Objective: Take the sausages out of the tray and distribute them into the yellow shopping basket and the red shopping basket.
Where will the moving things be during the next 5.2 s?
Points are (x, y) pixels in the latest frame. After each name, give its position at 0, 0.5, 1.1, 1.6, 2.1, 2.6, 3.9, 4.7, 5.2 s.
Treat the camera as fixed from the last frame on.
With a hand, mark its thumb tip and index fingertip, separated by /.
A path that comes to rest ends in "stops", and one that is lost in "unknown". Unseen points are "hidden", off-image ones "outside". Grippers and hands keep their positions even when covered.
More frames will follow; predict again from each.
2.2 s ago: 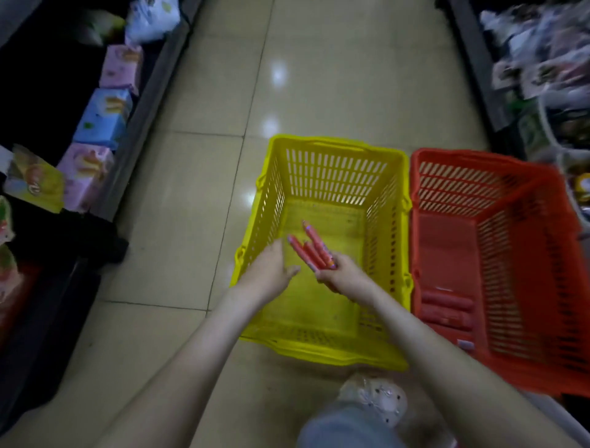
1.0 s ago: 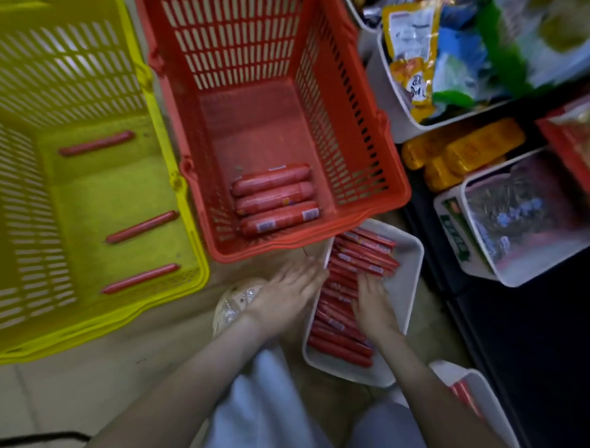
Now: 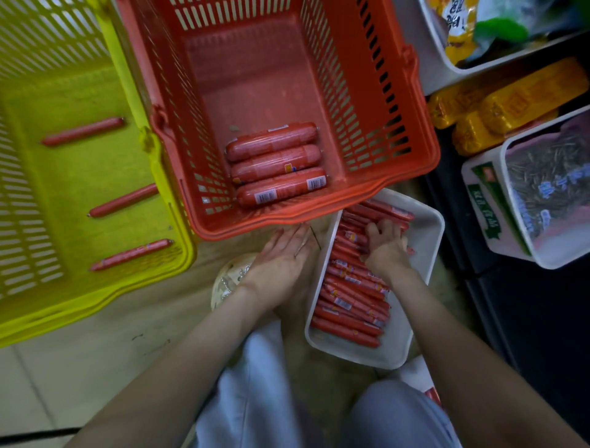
bunch of thin red sausages: (380, 242) (387, 248) (299, 243) (429, 283) outside outside (106, 207) stops
bunch of red sausages: hidden hidden hidden hidden hidden hidden hidden (363, 290) (391, 290)
left hand: (295, 255)/(313, 227) (344, 264)/(343, 237) (270, 247)/(294, 230) (394, 383)/(426, 213) outside outside (226, 251)/(236, 216) (337, 290)/(348, 262) (376, 282)/(369, 241)
right hand: (362, 253)/(369, 227) (366, 244)/(361, 232) (262, 231)/(246, 222) unknown

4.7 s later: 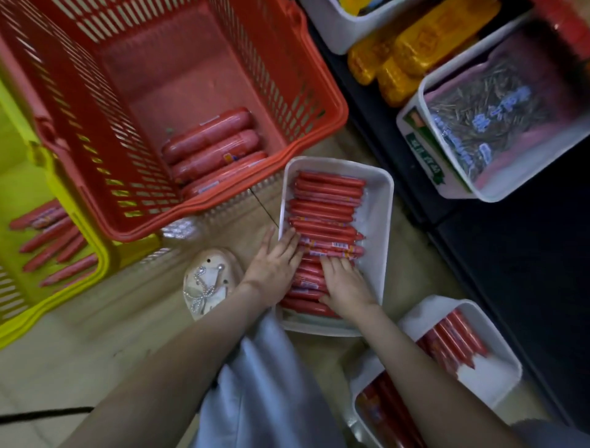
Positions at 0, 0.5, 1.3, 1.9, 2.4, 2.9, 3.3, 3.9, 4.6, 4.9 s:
bunch of red sausages: (330, 263) (341, 256) hidden hidden hidden hidden outside outside (158, 87) (175, 118)
left hand: (297, 268)/(305, 239) (313, 250)/(304, 212) unknown
right hand: (319, 293)/(319, 251) (332, 272)/(333, 261) unknown

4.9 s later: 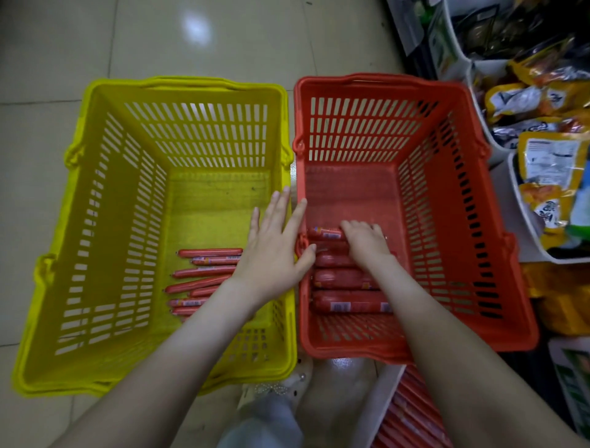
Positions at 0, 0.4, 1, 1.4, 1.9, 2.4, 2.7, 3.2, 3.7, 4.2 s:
bunch of thin red sausages: hidden hidden (435, 422) (435, 422) (435, 422) (430, 414) (425, 423) outside hidden hidden
left hand: (314, 245)/(301, 196) (318, 249)/(303, 207) outside/(436, 423) (401, 433)/(418, 389) (388, 428)/(406, 387) (387, 426)/(407, 387) (404, 424)/(410, 397) outside unknown
right hand: (355, 239)/(342, 223) (356, 249)/(355, 219) outside/(452, 422) outside/(429, 414) outside/(425, 407) (411, 440)/(428, 382) (415, 440)/(417, 405) outside unknown

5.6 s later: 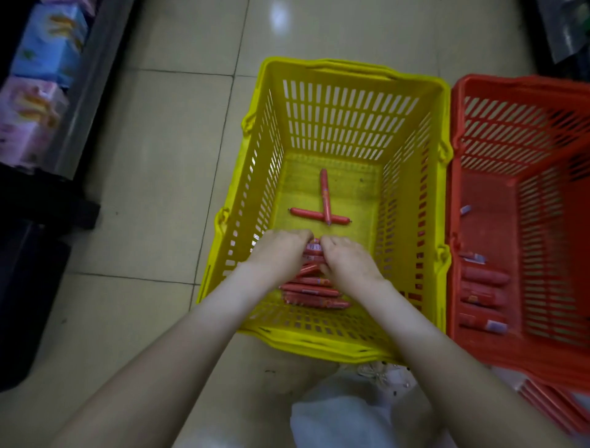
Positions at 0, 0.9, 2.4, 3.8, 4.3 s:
bunch of thin red sausages: (314, 246) (320, 213) stops
bunch of thin red sausages: hidden (580, 432) outside (346, 222) (334, 248)
left hand: (306, 253)/(310, 233) (561, 434)/(586, 409) unknown
right hand: (319, 265)/(322, 241) outside unknown

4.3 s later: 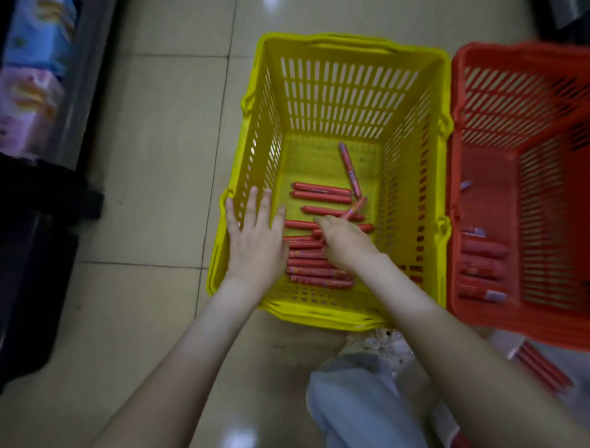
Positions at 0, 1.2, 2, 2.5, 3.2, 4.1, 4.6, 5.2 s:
bunch of thin red sausages: hidden (508, 363) hidden hidden hidden (308, 203) (322, 219) (326, 225)
left hand: (284, 249)/(277, 213) (500, 381)/(521, 342) unknown
right hand: (330, 239)/(317, 211) (511, 388)/(524, 362) unknown

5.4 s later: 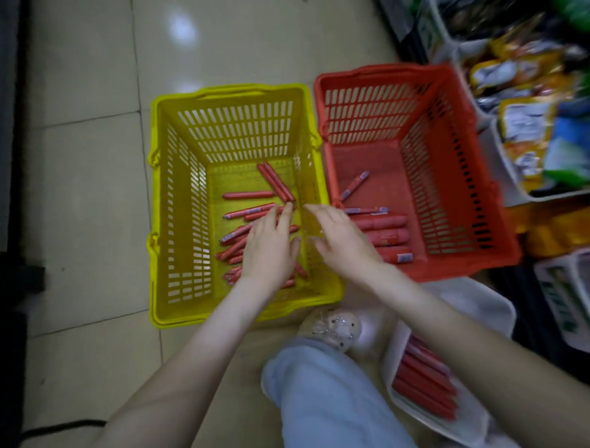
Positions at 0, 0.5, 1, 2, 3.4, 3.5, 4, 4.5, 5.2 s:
bunch of red sausages: hidden (449, 401) (426, 360) hidden (325, 176) (324, 175) (338, 186) (331, 194) (271, 229)
red sausage: hidden hidden hidden hidden (409, 190) (381, 208) (364, 152) stops
thin red sausage: hidden hidden hidden hidden (339, 177) (336, 175) (350, 188) (374, 180) (369, 185)
left hand: (303, 237)/(292, 206) (440, 357)/(441, 334) (415, 344)/(418, 317) outside (337, 201)/(325, 167) (333, 200)/(323, 168) (341, 213)/(338, 180) (324, 215)/(323, 206) (265, 248)/(261, 230)
right hand: (323, 238)/(316, 205) (460, 375)/(471, 339) (428, 379)/(429, 349) unknown

